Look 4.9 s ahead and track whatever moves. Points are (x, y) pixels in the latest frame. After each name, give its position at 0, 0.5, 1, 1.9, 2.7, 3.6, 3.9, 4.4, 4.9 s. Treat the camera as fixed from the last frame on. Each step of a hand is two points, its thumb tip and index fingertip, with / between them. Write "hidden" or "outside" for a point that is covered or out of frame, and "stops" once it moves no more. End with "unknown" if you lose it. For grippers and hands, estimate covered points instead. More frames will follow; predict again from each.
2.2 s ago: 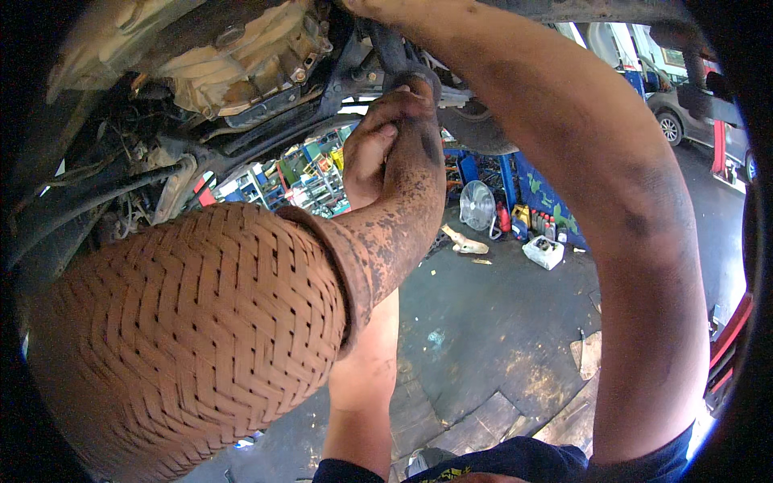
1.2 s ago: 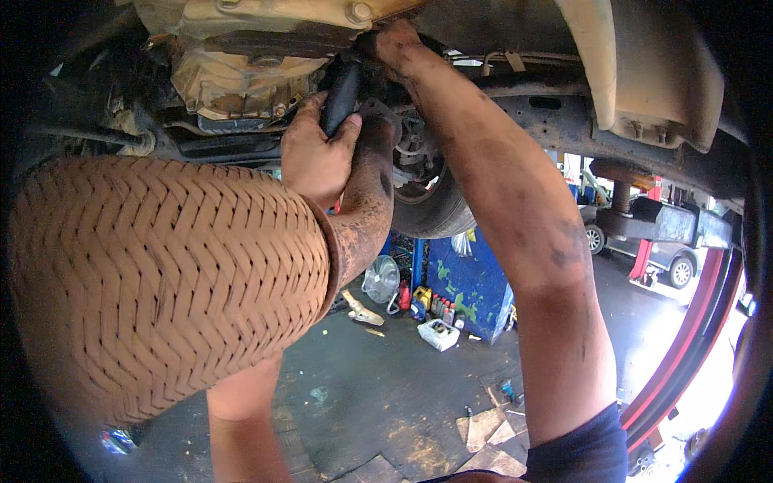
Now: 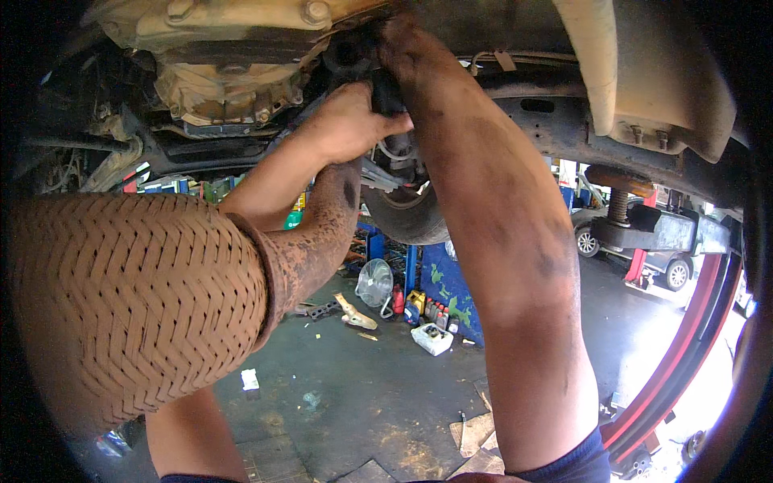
ratchet wrench with black handle: (384, 75) (319, 70) (385, 72) (362, 76) (325, 70) (342, 71) (322, 68) (330, 69) (407, 118)
rusty exhaust pipe with braided flex section: (292, 260) (292, 260) (292, 260) (292, 260) (292, 260) (292, 260) (292, 260) (292, 260) (260, 284)
left hand: (404, 120)/(383, 112) (314, 115)/(296, 97) (420, 132)/(387, 111) (392, 131)/(342, 128) (326, 121)/(310, 100) (361, 123)/(325, 96) (315, 117)/(302, 93) (308, 107)/(297, 93) (345, 69)/(328, 86)

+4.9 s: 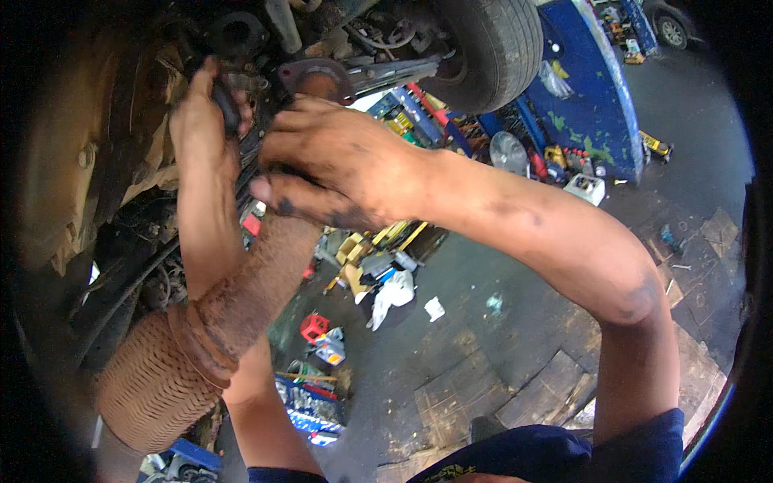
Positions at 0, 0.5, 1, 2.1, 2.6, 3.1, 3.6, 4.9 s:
ratchet wrench with black handle: (211, 82) (252, 47) (195, 93) (194, 94) (216, 62) (226, 70) (188, 95) (230, 44)
rusty exhaust pipe with braided flex section: (239, 302) (277, 331) (267, 334) (268, 343) (276, 343) (280, 347) (278, 343) (284, 345)
left hand: (225, 57)/(239, 74) (255, 34)/(286, 31) (233, 91)/(231, 105) (225, 98)/(223, 111) (245, 51)/(260, 62) (246, 50)/(261, 60) (225, 97)/(224, 112) (240, 31)/(267, 36)
right hand: (265, 208)/(279, 172) (311, 268)/(303, 201) (306, 265)/(304, 199) (304, 273)/(308, 212) (309, 286)/(308, 214) (314, 287)/(322, 224) (312, 284)/(324, 220) (322, 288)/(315, 207)

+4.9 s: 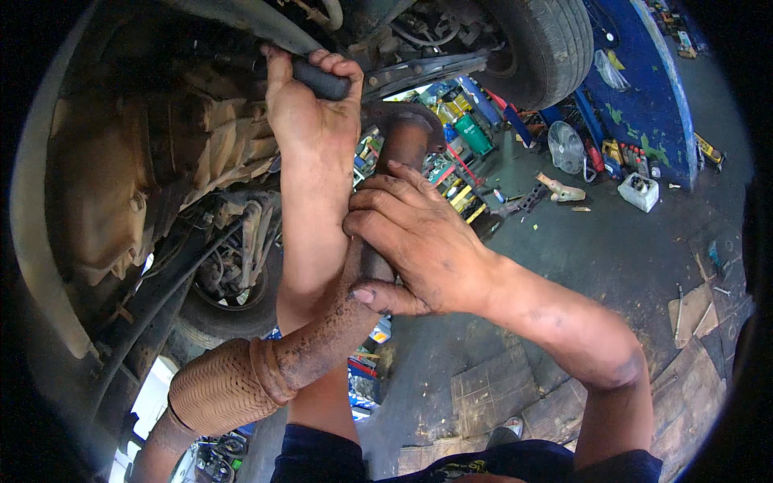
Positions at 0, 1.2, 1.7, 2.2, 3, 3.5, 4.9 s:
ratchet wrench with black handle: (263, 65) (250, 96) (230, 116) (269, 76) (229, 116) (243, 111) (237, 114)
left hand: (271, 51)/(299, 54) (261, 68)/(289, 78) (267, 117)/(264, 126) (301, 58)/(304, 63) (262, 129)/(261, 133) (281, 113)/(281, 118) (268, 121)/(270, 129)
right hand: (354, 299)/(352, 225) (345, 285)/(350, 225) (341, 285)/(350, 226) (350, 294)/(352, 226) (342, 288)/(348, 226) stops

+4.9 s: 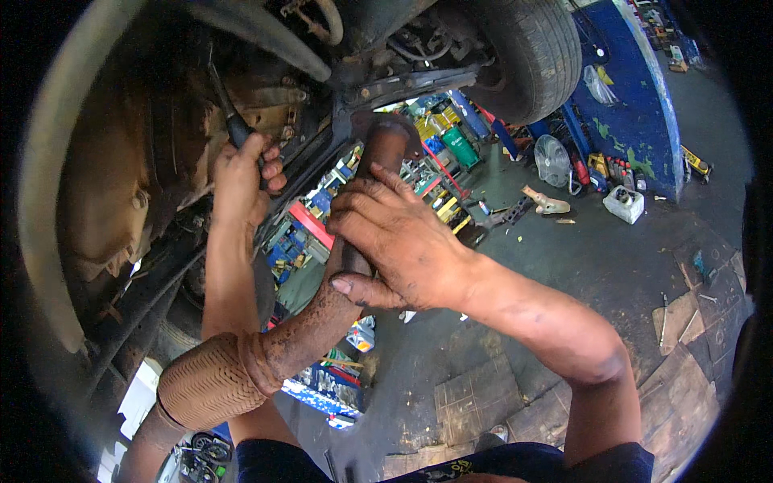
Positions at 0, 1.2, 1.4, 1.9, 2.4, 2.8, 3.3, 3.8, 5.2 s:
ratchet wrench with black handle: (236, 122) (244, 115) (229, 120) (229, 121) (279, 81) (256, 99) (250, 105) (230, 127) (242, 122)
left hand: (265, 130)/(267, 139) (268, 108)/(275, 114) (256, 126)/(258, 135) (258, 125)/(257, 137) (319, 62)/(316, 71) (297, 94)/(299, 96) (287, 103)/(290, 111) (260, 136)/(261, 144) (278, 124)/(278, 127)
right hand: (337, 291)/(339, 225) (334, 295)/(347, 238) (336, 297)/(340, 232) (337, 294)/(346, 234) (342, 295)/(341, 226) (338, 289)/(337, 222) (338, 288)/(341, 228) (342, 298)/(346, 239) (337, 283)/(334, 219)

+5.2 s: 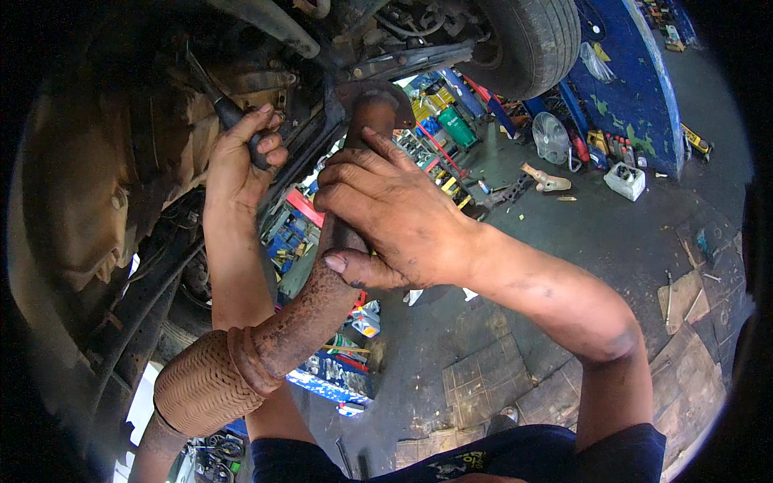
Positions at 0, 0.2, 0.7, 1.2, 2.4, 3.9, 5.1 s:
ratchet wrench with black handle: (226, 110) (227, 111) (224, 111) (219, 116) (252, 59) (222, 100) (263, 59)
left hand: (264, 108)/(264, 111) (268, 100)/(265, 108) (266, 115)/(270, 117) (258, 117)/(261, 118) (259, 51)/(276, 40) (259, 105)/(263, 111) (293, 49)/(304, 50)

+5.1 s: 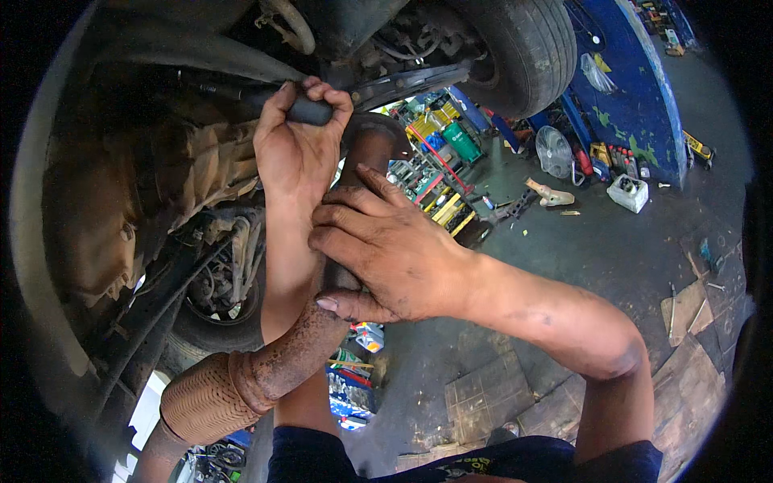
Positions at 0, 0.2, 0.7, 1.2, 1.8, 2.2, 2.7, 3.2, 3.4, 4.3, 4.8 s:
ratchet wrench with black handle: (256, 95) (245, 102) (237, 130) (215, 145) (253, 102) (227, 122) (241, 111) (230, 109) (226, 106) (245, 82) (259, 97)
left hand: (284, 85)/(294, 86) (276, 99)/(283, 99) (278, 122)/(279, 133) (247, 151)/(251, 160) (284, 81)/(283, 87) (249, 113)/(256, 113) (282, 97)/(285, 105) (262, 95)/(263, 104) (261, 92)/(262, 100) (198, 65)/(230, 47) (215, 77)/(242, 65)
right hand: (329, 303)/(321, 242) (327, 302)/(318, 240) (328, 304)/(322, 240) (325, 308)/(331, 251) (329, 312)/(321, 249) (316, 301)/(320, 249) (322, 289)/(326, 241) (326, 289)/(320, 234) unknown

